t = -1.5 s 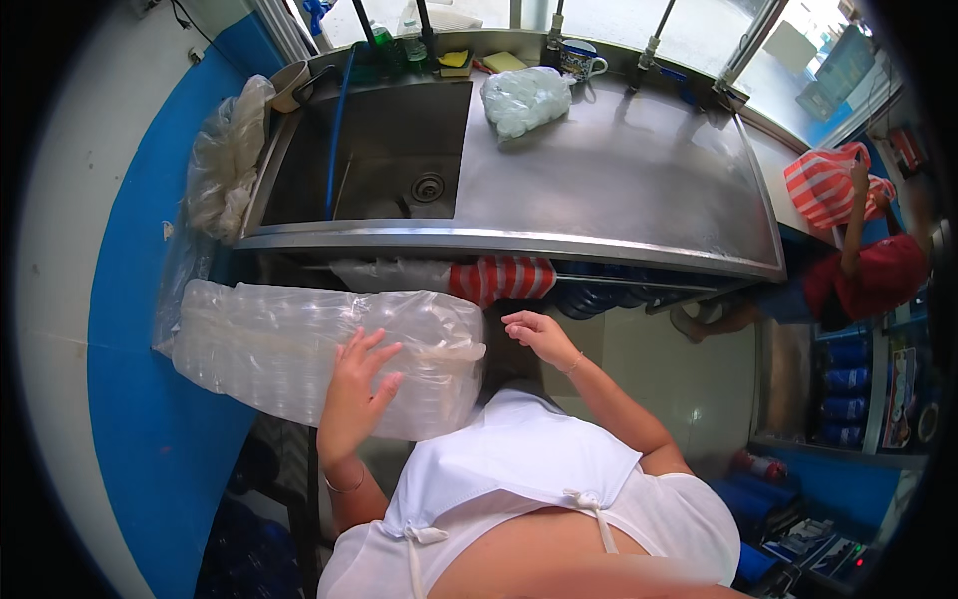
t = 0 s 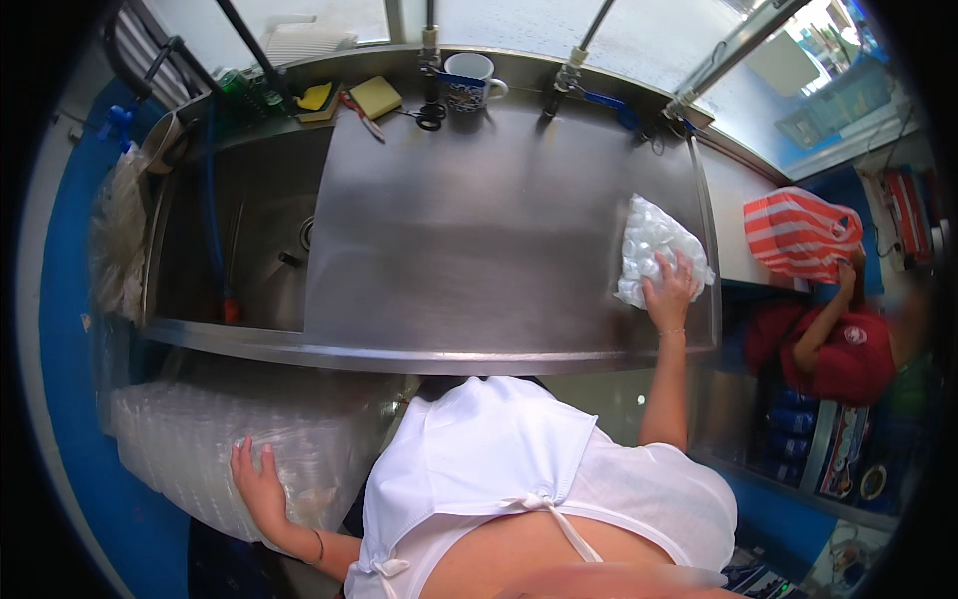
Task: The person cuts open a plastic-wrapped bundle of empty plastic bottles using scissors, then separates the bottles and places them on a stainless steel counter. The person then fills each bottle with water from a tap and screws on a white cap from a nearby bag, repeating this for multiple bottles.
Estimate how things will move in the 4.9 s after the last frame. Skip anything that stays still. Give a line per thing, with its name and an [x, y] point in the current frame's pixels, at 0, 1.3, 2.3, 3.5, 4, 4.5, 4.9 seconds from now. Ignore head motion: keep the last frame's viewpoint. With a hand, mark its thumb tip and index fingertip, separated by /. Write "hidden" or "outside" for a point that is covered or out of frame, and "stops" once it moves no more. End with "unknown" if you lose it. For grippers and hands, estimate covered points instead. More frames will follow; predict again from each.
plastic-wrapped bundle of empty bottles: [239, 446] [233, 482] [222, 495] [225, 496] [228, 495] [211, 497] [207, 489]
black-handled scissors: [422, 115] [374, 350] [332, 466] [362, 304] [270, 440] [264, 481] [270, 488]
left hand: [265, 453]/[246, 442] [344, 509]/[333, 506] [315, 489]/[313, 491] [289, 528]/[275, 527] [276, 514]/[267, 508] [271, 509]/[252, 498] [305, 514]/[293, 507]
right hand: [644, 278]/[657, 249] [398, 341]/[366, 333] [357, 452]/[331, 439] [373, 296]/[377, 278] [303, 438]/[276, 413] [281, 471]/[255, 450] [287, 476]/[274, 446]

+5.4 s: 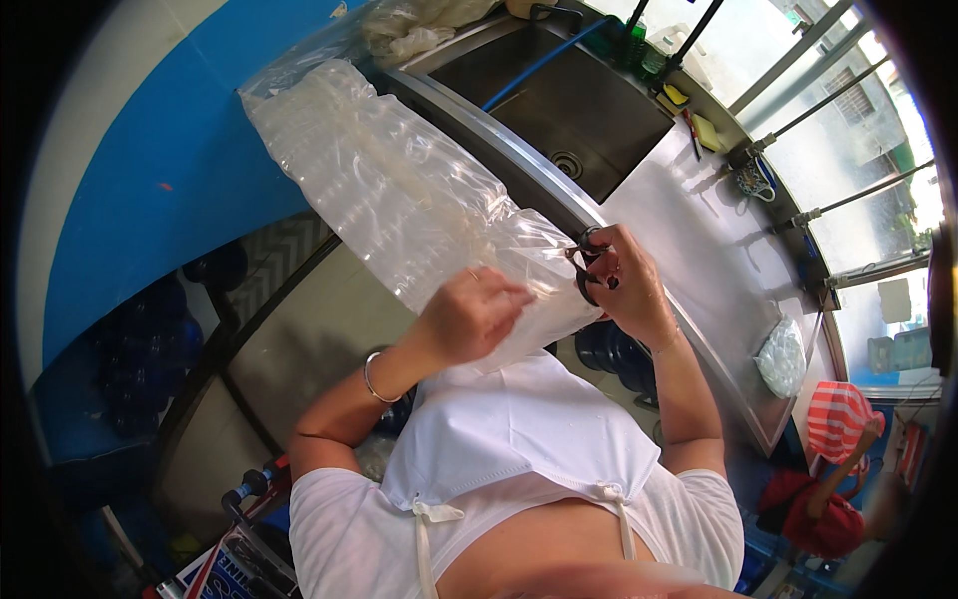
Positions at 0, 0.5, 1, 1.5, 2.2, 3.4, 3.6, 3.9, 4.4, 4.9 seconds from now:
black-handled scissors: [581, 259] [575, 256] [557, 238] [500, 224] [495, 220] [497, 221] [497, 221] [493, 224] [495, 224] [509, 195]
left hand: [513, 307]/[530, 295] [439, 223]/[445, 216] [451, 227]/[443, 226] [449, 226]/[443, 227] [455, 223]/[447, 223] [454, 226]/[445, 224] [454, 226]/[445, 225] [455, 227]/[444, 226] [458, 229]/[441, 228] [406, 234]/[389, 235]
right hand: [583, 285]/[591, 245] [579, 283]/[588, 245] [569, 265]/[579, 227] [522, 234]/[519, 201] [524, 234]/[520, 206] [519, 233]/[517, 206] [521, 232]/[519, 207] [519, 229]/[517, 203] [518, 238]/[516, 212] [532, 214]/[527, 168]

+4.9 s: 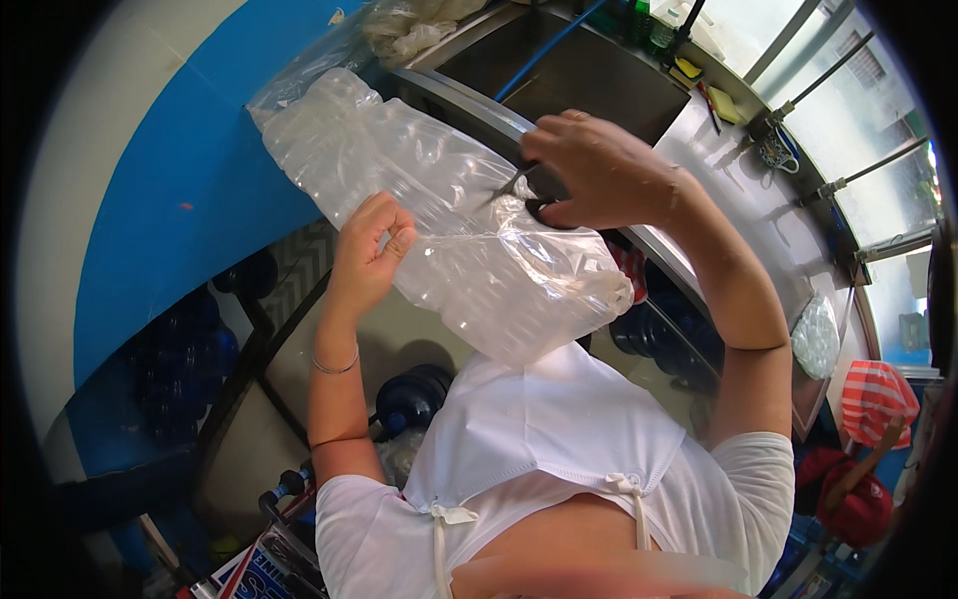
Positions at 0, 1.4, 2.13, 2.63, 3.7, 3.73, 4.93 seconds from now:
black-handled scissors: [521, 187] [502, 179] [370, 144] [350, 129] [685, 201] [692, 197] [744, 156]
left hand: [421, 235]/[405, 236] [479, 313]/[461, 294] [347, 144]/[335, 152] [327, 149]/[331, 155] [468, 330]/[474, 308] [469, 327]/[475, 306] [397, 201]/[379, 173]
right hand: [546, 204]/[536, 159] [522, 177]/[519, 134] [349, 128]/[387, 164] [340, 110]/[365, 138] [674, 201]/[688, 200] [683, 196]/[696, 195] [491, 193]/[472, 175]

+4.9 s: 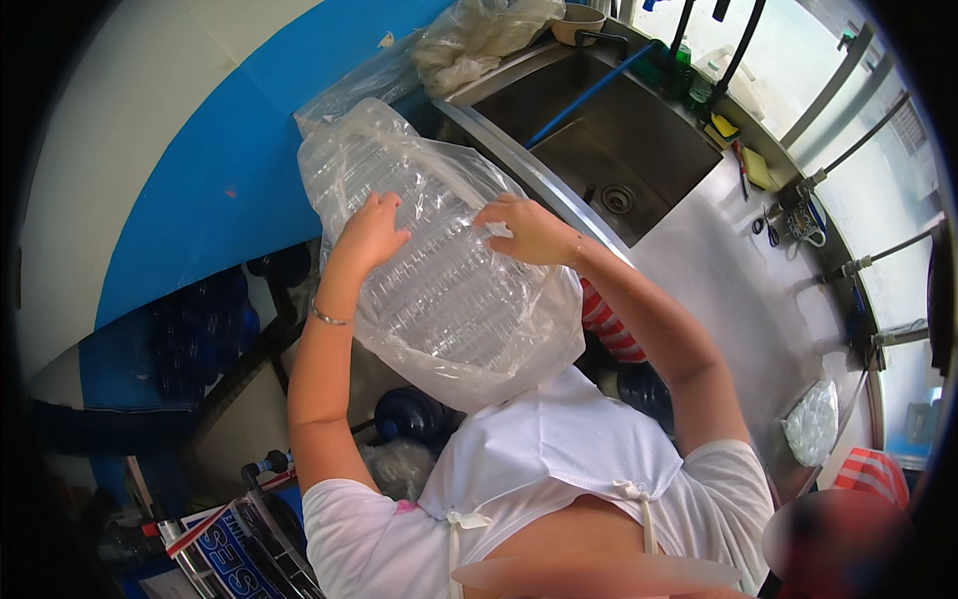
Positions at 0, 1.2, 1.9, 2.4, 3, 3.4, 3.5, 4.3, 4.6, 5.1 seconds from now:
clear plastic bottle: hidden [451, 198] [568, 167] [804, 287] [819, 262] stops
clear plastic bottle: hidden hidden hidden [430, 261] [757, 253] [812, 314] [822, 314] [828, 291] stops
clear plastic bottle: hidden hidden hidden [415, 243] [768, 256] [794, 278] [780, 247] [800, 252] stops
left hand: [406, 237]/[394, 208] [427, 228]/[429, 160] [501, 234]/[473, 181] [423, 280]/[418, 242] [730, 279]/[730, 219] [784, 275]/[781, 252] [775, 257]/[770, 228] [766, 234]/[772, 221] [477, 151]/[473, 151] [408, 204]/[394, 171]
right hand: [490, 244]/[475, 223] [458, 161]/[452, 193] [542, 228]/[565, 159] [782, 281]/[811, 288] [782, 279]/[790, 278] [795, 325]/[810, 313] [803, 316]/[824, 318] [800, 300]/[817, 299] [648, 265]/[645, 255] [496, 308]/[461, 277]

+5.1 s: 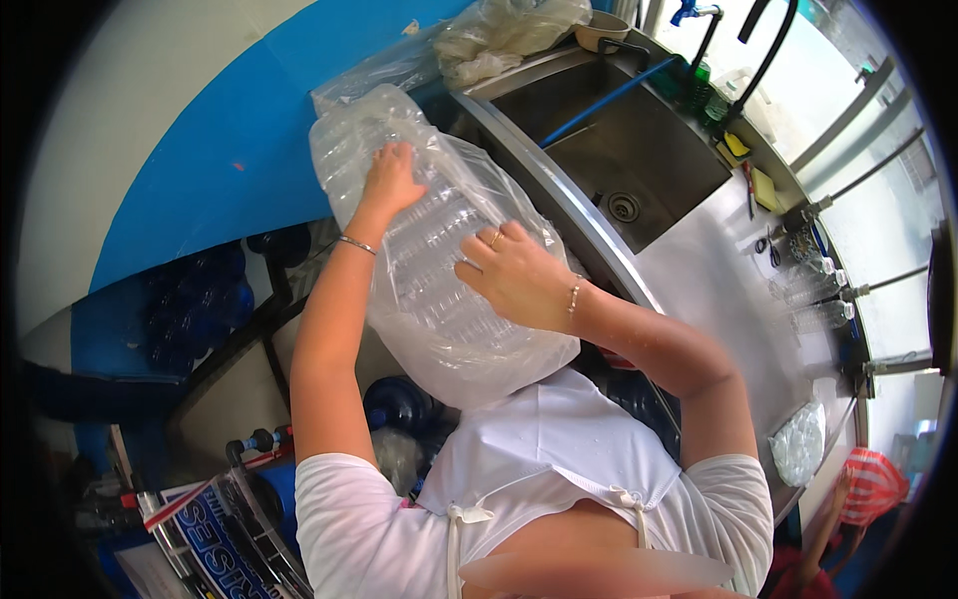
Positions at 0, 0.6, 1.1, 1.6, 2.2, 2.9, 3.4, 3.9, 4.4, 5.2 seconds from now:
clear plastic bottle: [467, 285] [808, 325] [811, 311] stops
clear plastic bottle: hidden [388, 169] [465, 77] [754, 278] [795, 302] stops
clear plastic bottle: hidden [408, 190] [524, 77] [790, 324] [814, 342] stops
clear plastic bottle: hidden hidden hidden hidden hidden hidden [477, 270] [528, 279] [507, 269] [790, 341]
clear plastic bottle: hidden hidden hidden hidden hidden hidden hidden [451, 236] [431, 253] [725, 266]
clear plastic bottle: hidden hidden hidden hidden hidden hidden hidden [466, 252] [450, 264] [719, 290]
left hand: [420, 191]/[409, 157] [406, 191]/[401, 165] [436, 106]/[490, 65] [759, 271]/[758, 243] [790, 323]/[788, 270] [449, 215]/[446, 201] [449, 238]/[445, 205] [458, 227]/[454, 206] [426, 279]/[441, 260] [724, 289]/[737, 261]
right hand: [502, 301]/[471, 267] [806, 343]/[796, 331] [799, 318]/[784, 307] [769, 337]/[783, 321] [789, 340]/[813, 351] [552, 257]/[540, 247] [510, 292]/[476, 278] [526, 292]/[509, 268] [514, 289]/[498, 263] [756, 337]/[780, 350]

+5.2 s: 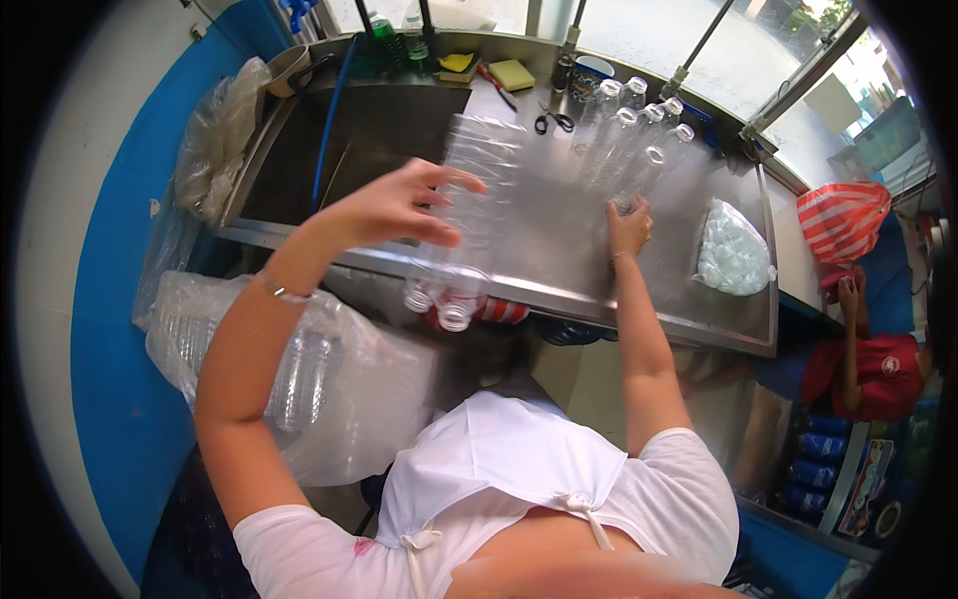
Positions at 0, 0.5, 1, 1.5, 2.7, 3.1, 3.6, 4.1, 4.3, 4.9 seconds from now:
clear plastic bottle: [446, 213] [588, 239] [559, 144] [563, 135] hidden hidden hidden hidden hidden hidden
clear plastic bottle: [482, 225] [595, 264] [655, 194] [640, 175] hidden hidden hidden hidden hidden hidden
left hand: [449, 241]/[472, 187] [575, 198]/[588, 225] [540, 139]/[572, 170] [537, 164]/[553, 179] [730, 582]/[729, 585] outside outside [688, 566]/[688, 570] [659, 557]/[657, 561] [665, 543]/[663, 547]
right hand: [604, 203]/[638, 194] [594, 265]/[617, 228] [635, 202]/[668, 196] [634, 322]/[664, 304] [645, 575]/[650, 579] [635, 594]/outside [637, 585]/[631, 592] outside [498, 597]/outside outside

